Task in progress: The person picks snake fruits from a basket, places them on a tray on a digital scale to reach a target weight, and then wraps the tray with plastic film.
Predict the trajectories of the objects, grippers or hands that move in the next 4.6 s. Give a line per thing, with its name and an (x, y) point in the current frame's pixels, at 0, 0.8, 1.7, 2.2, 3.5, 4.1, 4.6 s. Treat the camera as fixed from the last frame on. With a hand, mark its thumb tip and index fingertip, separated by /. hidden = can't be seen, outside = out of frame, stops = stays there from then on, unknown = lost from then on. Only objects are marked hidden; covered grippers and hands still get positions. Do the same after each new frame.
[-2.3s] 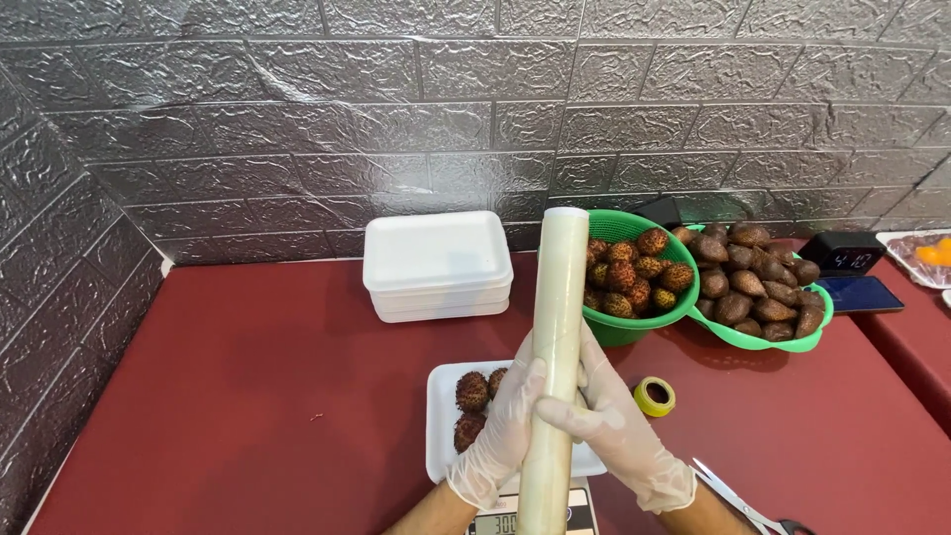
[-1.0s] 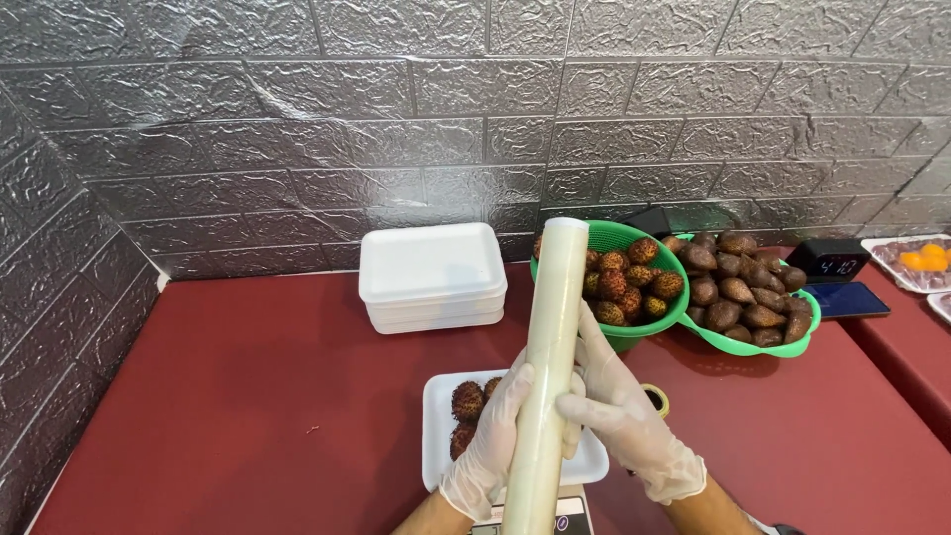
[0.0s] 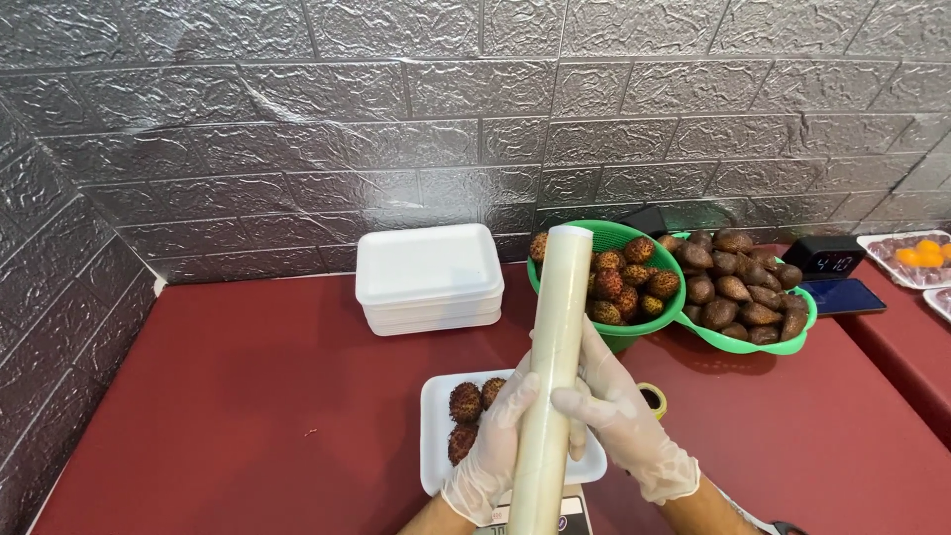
roll of clear plastic film: (550, 389) (554, 394) (567, 404) (562, 400) (580, 411) stops
left hand: (535, 374)/(580, 356) (531, 369)/(581, 364) (550, 381)/(590, 351) (540, 374)/(595, 420) (568, 395)/(602, 376) (566, 387)/(597, 387) (559, 386)/(601, 378)
right hand: (554, 389)/(539, 321) (563, 390)/(552, 308) (563, 378)/(559, 326) (575, 371)/(557, 313) (578, 359)/(573, 339) (586, 361)/(565, 330) (610, 353)/(586, 294)

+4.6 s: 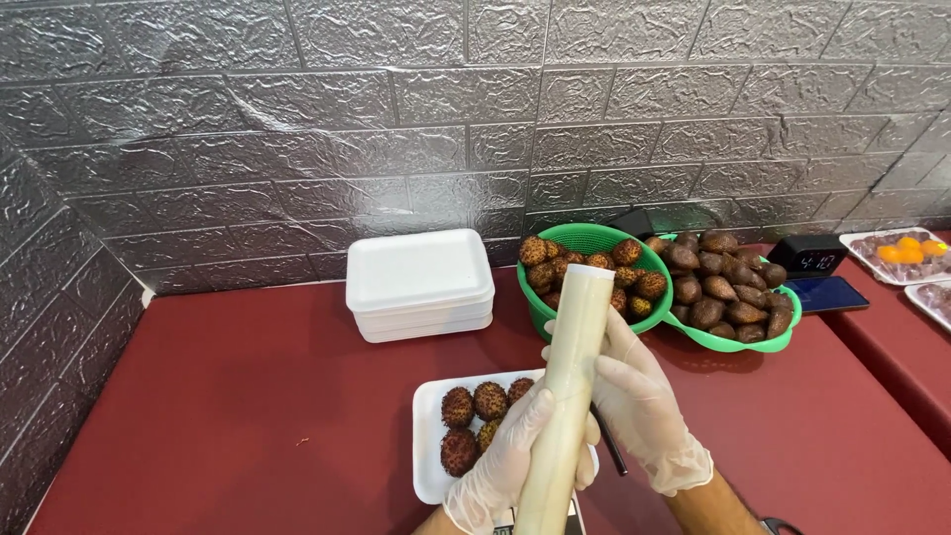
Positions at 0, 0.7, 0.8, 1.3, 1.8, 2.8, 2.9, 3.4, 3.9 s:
roll of clear plastic film: (563, 412) (576, 418) (569, 415) (582, 421) (574, 415) (585, 421) (590, 422) (582, 419) (591, 424)
left hand: (549, 389)/(590, 380) (564, 401)/(597, 394) (555, 394)/(596, 383) (573, 409)/(605, 399) (560, 395)/(599, 397) (573, 411)/(605, 404) (578, 413)/(606, 411) (571, 402)/(604, 405) (578, 416)/(608, 413)
right hand: (597, 355)/(573, 297) (603, 343)/(577, 315) (606, 351)/(581, 296) (590, 353)/(588, 303) (601, 345)/(583, 302) (608, 339)/(606, 277) (605, 337)/(606, 281) (616, 331)/(609, 276) (628, 324)/(609, 280)

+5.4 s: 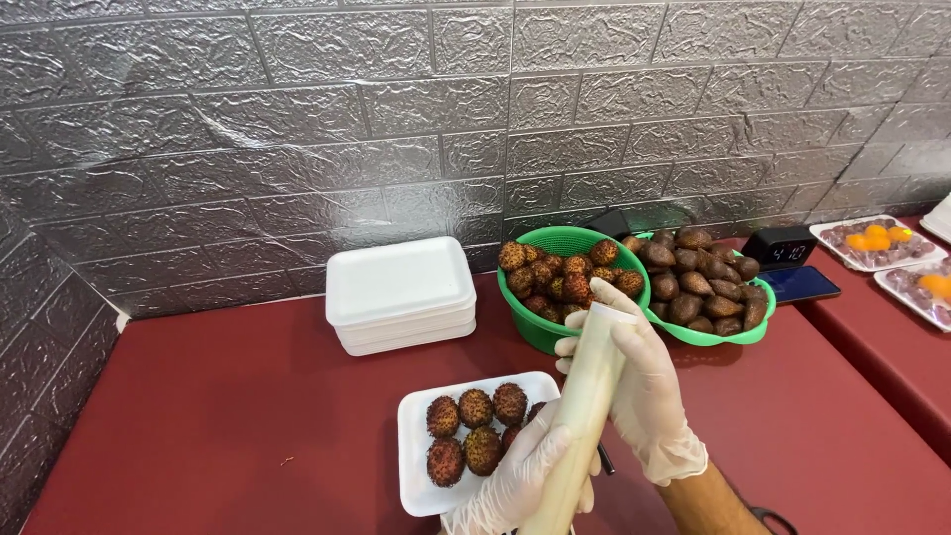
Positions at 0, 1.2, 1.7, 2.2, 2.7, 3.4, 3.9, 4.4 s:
roll of clear plastic film: (576, 429) (475, 382) (479, 384) (482, 385) (481, 381) (485, 384) (500, 384) (504, 389)
left hand: (566, 424)/(593, 415) (457, 352)/(471, 335) (460, 356)/(472, 331) (451, 355)/(475, 332) (458, 357)/(476, 334) (461, 361)/(476, 334) (489, 375)/(479, 335) (496, 375)/(485, 335)
right hand: (614, 324)/(593, 282) (535, 381)/(544, 378) (548, 368)/(530, 378) (546, 368)/(526, 377) (533, 381)/(525, 382) (532, 381)/(522, 369) (528, 385)/(518, 382) (536, 378)/(532, 395)

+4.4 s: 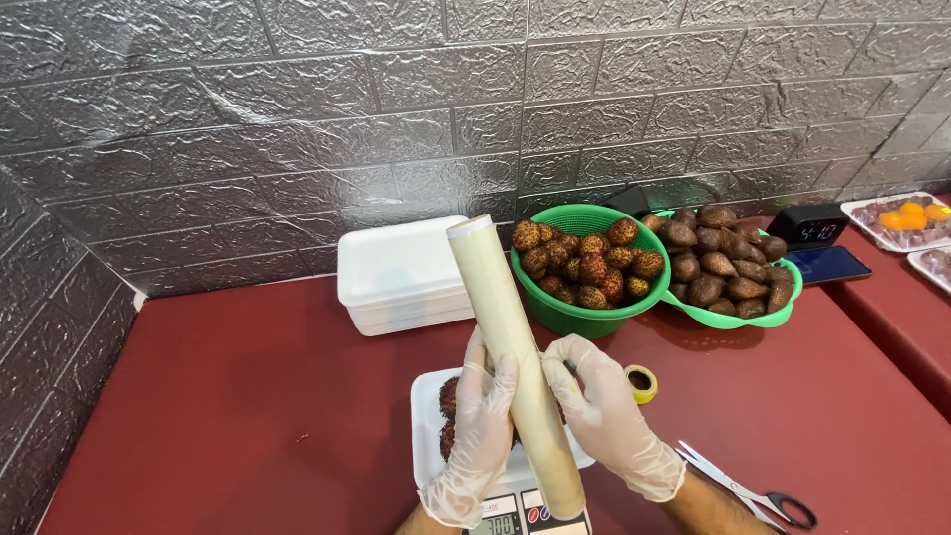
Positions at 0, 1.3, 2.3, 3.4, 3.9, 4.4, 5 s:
roll of clear plastic film: (519, 370) (506, 404) (478, 381) (453, 371) (457, 370) (519, 405) (535, 407)
left hand: (510, 356)/(499, 316) (502, 397)/(513, 358) (467, 358)/(472, 329) (440, 351)/(443, 322) (448, 348)/(445, 320) (533, 420)/(552, 394) (545, 428)/(563, 402)
right hand: (552, 360)/(547, 376) (549, 371)/(545, 384) (537, 383)/(543, 398) (538, 403)/(543, 414) (555, 397)/(561, 404) (568, 336)/(545, 343) (567, 333)/(573, 350)

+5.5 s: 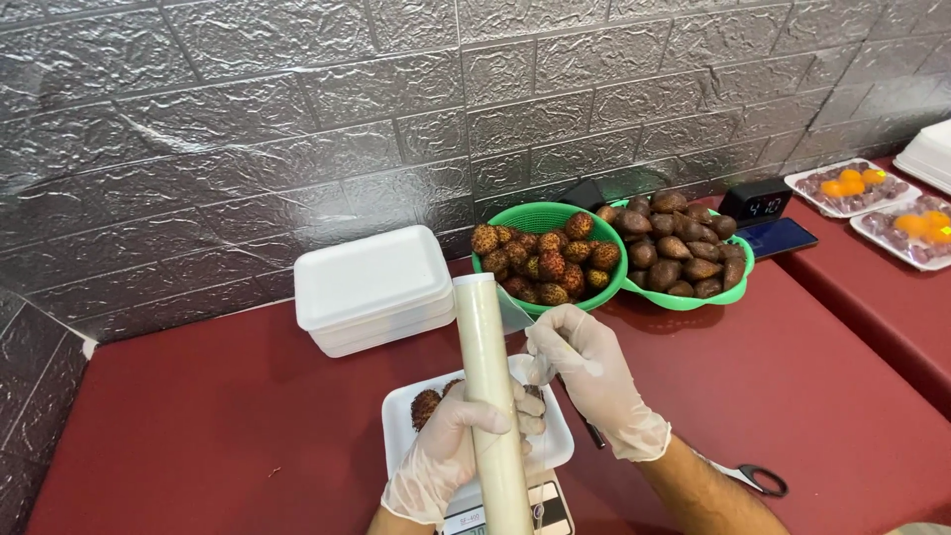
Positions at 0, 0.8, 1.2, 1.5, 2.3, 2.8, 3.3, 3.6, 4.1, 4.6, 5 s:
roll of clear plastic film: (492, 415) (471, 412) (470, 407) (467, 404) (467, 404) (470, 414) (472, 437) (471, 439) (455, 444) (440, 448) (427, 451)
left hand: (506, 424)/(529, 402) (485, 407)/(502, 379) (498, 381)/(477, 371) (496, 375)/(478, 367) (484, 371)/(472, 355) (485, 366)/(471, 373) (497, 407)/(488, 401) (491, 400)/(485, 395) (476, 395)/(474, 398) (461, 399)/(458, 400) (447, 408)/(430, 402)
right hand: (535, 327)/(537, 348) (496, 383)/(504, 388) (517, 343)/(524, 360) (525, 330)/(530, 351) (537, 317)/(549, 341) (534, 320)/(547, 337) (565, 347)/(575, 369) (570, 350)/(580, 369) (569, 353)/(578, 371) (569, 359)/(578, 375) (568, 363)/(576, 377)

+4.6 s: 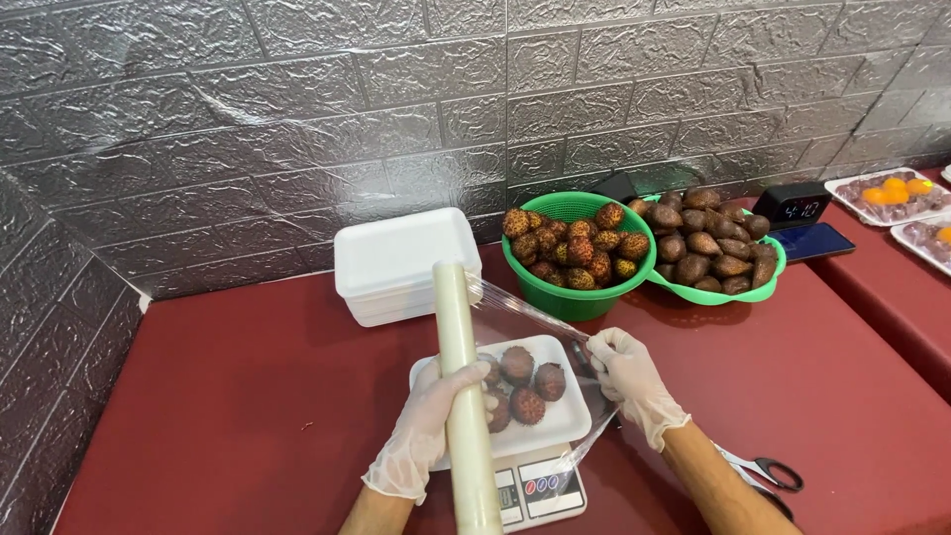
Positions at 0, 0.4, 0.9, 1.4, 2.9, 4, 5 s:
roll of clear plastic film: (465, 410) (452, 412) (447, 413) (446, 412) (424, 419) (409, 428) (401, 429)
left hand: (489, 363)/(486, 366) (475, 370)/(459, 366) (468, 366)/(456, 367) (468, 361)/(453, 357) (443, 376)/(424, 326) (434, 382)/(417, 344) (419, 388)/(413, 351)
right hand: (592, 340)/(600, 355) (591, 344)/(598, 357) (594, 345)/(599, 359) (599, 348)/(602, 359) (593, 356)/(595, 367) (588, 359)/(594, 367) (591, 351)/(597, 362)

